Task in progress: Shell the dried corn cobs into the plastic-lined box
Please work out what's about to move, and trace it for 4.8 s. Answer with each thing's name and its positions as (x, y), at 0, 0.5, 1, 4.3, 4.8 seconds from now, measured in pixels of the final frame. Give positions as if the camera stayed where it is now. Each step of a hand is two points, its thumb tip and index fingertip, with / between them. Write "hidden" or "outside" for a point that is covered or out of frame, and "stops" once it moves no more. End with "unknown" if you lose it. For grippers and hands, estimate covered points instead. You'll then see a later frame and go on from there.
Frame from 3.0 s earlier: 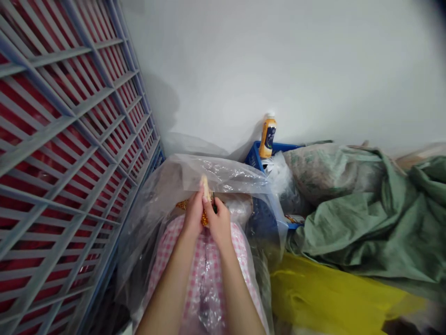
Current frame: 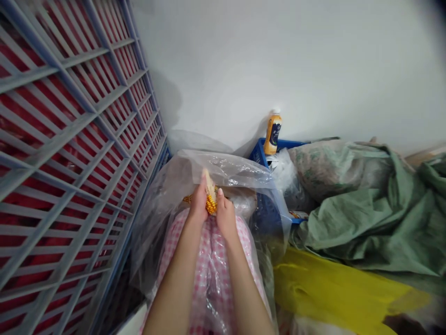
dried corn cob: (210, 193) (206, 191) (200, 190) (207, 193) (207, 195)
right hand: (220, 190)/(210, 205) (217, 192)/(207, 206) (211, 193)/(205, 203) (209, 195)/(208, 206) (214, 188)/(210, 205)

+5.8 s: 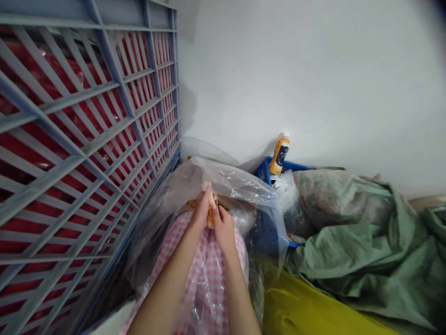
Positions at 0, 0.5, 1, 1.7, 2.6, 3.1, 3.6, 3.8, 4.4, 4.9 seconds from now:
dried corn cob: (210, 205) (214, 204) (213, 205) (210, 200) (206, 198) (209, 198) (203, 201) (203, 197) (204, 197) (206, 201)
small green-handled screwdriver: hidden hidden hidden (220, 208) (219, 208) (220, 207) (220, 207) (220, 207) (223, 209) (223, 220)
left hand: (211, 184)/(213, 196) (212, 181)/(215, 194) (210, 181)/(214, 193) (203, 183)/(211, 189) (206, 183)/(207, 191) (211, 183)/(209, 193) (194, 181)/(197, 192) stops
right hand: (214, 205)/(209, 215) (221, 204)/(214, 218) (219, 201)/(214, 215) (210, 204)/(211, 205) (214, 206)/(211, 206) (227, 197)/(211, 208) (212, 208)/(210, 205) (212, 208)/(211, 206) (212, 206)/(211, 206) (223, 202)/(212, 205)

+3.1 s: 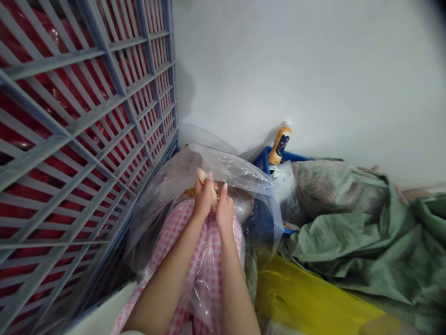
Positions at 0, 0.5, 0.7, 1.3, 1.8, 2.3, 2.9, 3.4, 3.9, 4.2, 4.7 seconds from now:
small green-handled screwdriver: (219, 196) (219, 196) (220, 195) (222, 197) (222, 208) (223, 199) (222, 204) (227, 199) (223, 197) (219, 194) (224, 192)
left hand: (210, 171)/(208, 182) (193, 169)/(195, 180) (197, 167)/(198, 178) (196, 168)/(199, 179) (194, 168)/(197, 180) (199, 166)/(198, 179) (204, 168)/(204, 178) (198, 169)/(202, 179) (199, 170)/(197, 182) (199, 170)/(200, 182) (211, 175)/(204, 181)
right hand: (226, 186)/(210, 196) (211, 196)/(209, 194) (211, 196)/(210, 194) (211, 195)/(210, 194) (223, 190)/(211, 194) (215, 194)/(210, 193) (215, 195)/(213, 192) (220, 196)/(215, 192) (229, 193)/(216, 196) (213, 189)/(213, 200) (220, 186)/(220, 203)

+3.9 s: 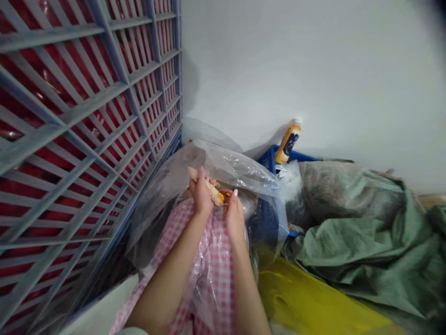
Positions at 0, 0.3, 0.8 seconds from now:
left hand: (203, 167)/(201, 179) (203, 167)/(204, 180) (216, 173)/(208, 179)
right hand: (234, 192)/(220, 195) (217, 188)/(217, 199) (225, 184)/(224, 203)

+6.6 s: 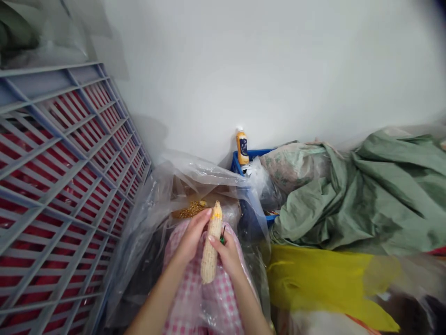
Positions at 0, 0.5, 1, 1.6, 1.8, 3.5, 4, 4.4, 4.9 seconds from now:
dried corn cob: (212, 243) (204, 247) (206, 263) (216, 263) (217, 257) (205, 239) (194, 214) (198, 209) (200, 214)
small green-handled screwdriver: (223, 239) (214, 243) (220, 268) (231, 276) (233, 278) (217, 254) (202, 217) (205, 211) (207, 212)
left hand: (211, 211)/(215, 210) (202, 222)/(209, 211) (205, 234)/(215, 222) (209, 238)/(225, 221) (207, 238)/(218, 217) unknown
right hand: (209, 237)/(207, 232) (198, 242)/(199, 229) (195, 267)/(197, 245) (207, 274)/(211, 249) (209, 274)/(216, 248) (202, 261)/(205, 239) (188, 220)/(188, 210) (193, 210)/(193, 204) (194, 211)/(193, 213)

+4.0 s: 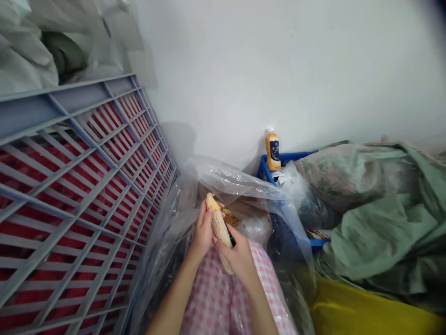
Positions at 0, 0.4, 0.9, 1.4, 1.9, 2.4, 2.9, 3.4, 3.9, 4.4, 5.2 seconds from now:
dried corn cob: (220, 232) (225, 224) (228, 231) (227, 231) (226, 226) (223, 225) (222, 225) (219, 226) (218, 232) (221, 230) (219, 227)
small green-handled screwdriver: (231, 236) (233, 227) (236, 229) (237, 231) (235, 235) (232, 236) (231, 236) (227, 238) (234, 242) stops
right hand: (214, 239)/(213, 224) (219, 225)/(218, 216) (220, 228)/(219, 229) (221, 229)/(221, 230) (220, 231)/(222, 218) (221, 235)/(222, 220) (220, 238)/(221, 222) (216, 241)/(218, 223) (217, 246)/(220, 236) (220, 243)/(222, 233) (218, 243)/(222, 231)

